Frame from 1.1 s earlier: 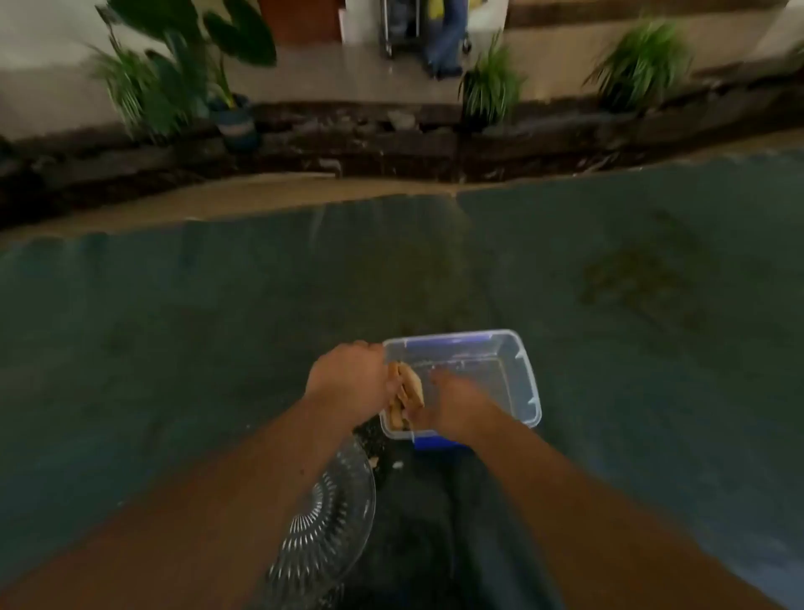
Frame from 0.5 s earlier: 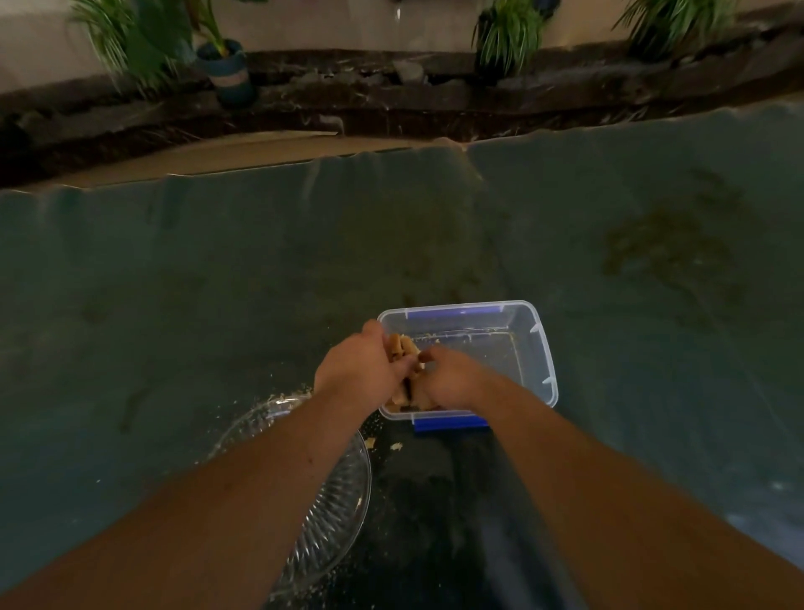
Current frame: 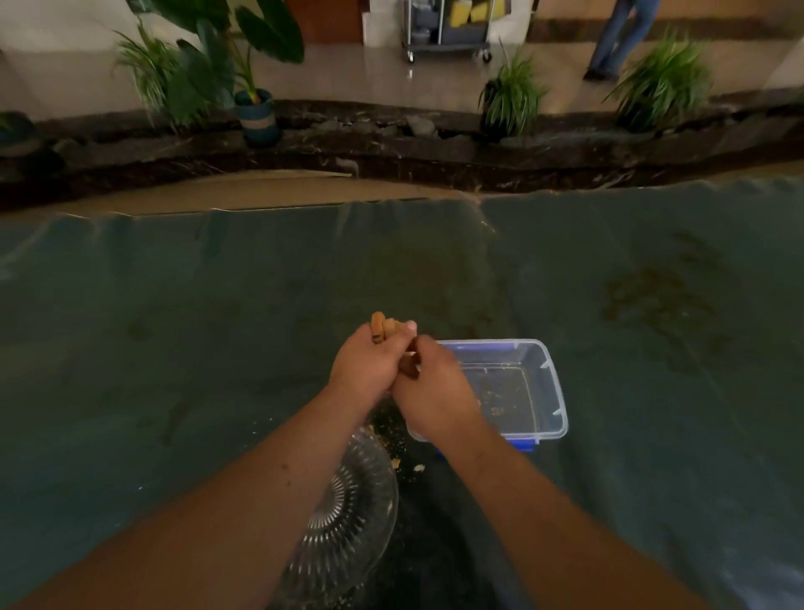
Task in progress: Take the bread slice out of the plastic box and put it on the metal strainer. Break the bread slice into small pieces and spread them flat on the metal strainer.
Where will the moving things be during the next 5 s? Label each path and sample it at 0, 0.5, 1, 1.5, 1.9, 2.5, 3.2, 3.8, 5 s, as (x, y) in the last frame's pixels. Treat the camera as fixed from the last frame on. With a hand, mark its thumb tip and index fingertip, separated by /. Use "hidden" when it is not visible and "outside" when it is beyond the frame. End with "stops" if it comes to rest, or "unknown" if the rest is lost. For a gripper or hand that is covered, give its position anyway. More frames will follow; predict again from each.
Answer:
toasted bread slice: (378, 330) (277, 447) (282, 482) (279, 478) (279, 476) (279, 476) (279, 476) hidden (272, 472)
toasted bread slice: (396, 337) (324, 440) (350, 462) (360, 475) (360, 475) (360, 475) (360, 475) hidden (340, 452)
toasted bread slice: hidden (416, 398) (416, 398) (416, 398) (416, 398) (423, 423) (327, 428) (287, 487) (287, 549)
toasted bread slice: hidden (417, 397) (417, 397) (425, 395) (431, 393) (455, 399) (384, 429) (334, 493) (335, 540)
left hand: (412, 318)/(407, 338) (282, 423)/(299, 422) (290, 497)/(282, 458) (321, 445)/(312, 448) (398, 376)/(394, 367) (420, 390)/(430, 355) (315, 405)/(311, 391) (291, 502)/(280, 454) (297, 509)/(289, 478)
right hand: (390, 365)/(394, 347) (298, 433)/(317, 421) (337, 487)/(338, 447) (378, 394)/(388, 379) (431, 385)/(432, 381) (448, 397)/(452, 395) (397, 414)/(396, 411) (332, 492)/(339, 451) (346, 499)/(331, 476)

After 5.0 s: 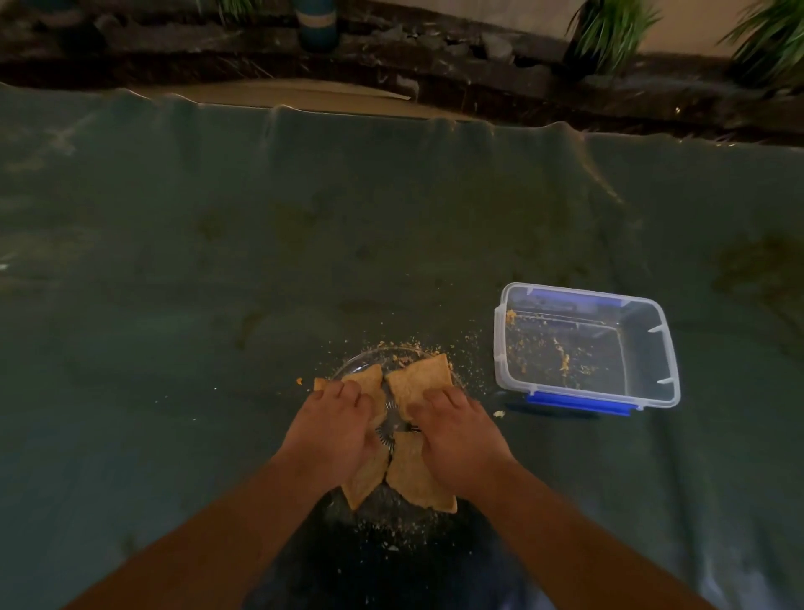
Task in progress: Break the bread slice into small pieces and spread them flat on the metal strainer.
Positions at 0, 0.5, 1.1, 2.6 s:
toasted bread slice: (421, 472) (415, 465) (419, 461) (417, 450)
left hand: (378, 435)/(367, 403) (359, 474)/(348, 438) (385, 464)/(363, 396) (386, 446)/(369, 390)
right hand: (430, 433)/(412, 408) (412, 492)/(411, 436) (414, 479)/(413, 426) (405, 447)/(412, 398)

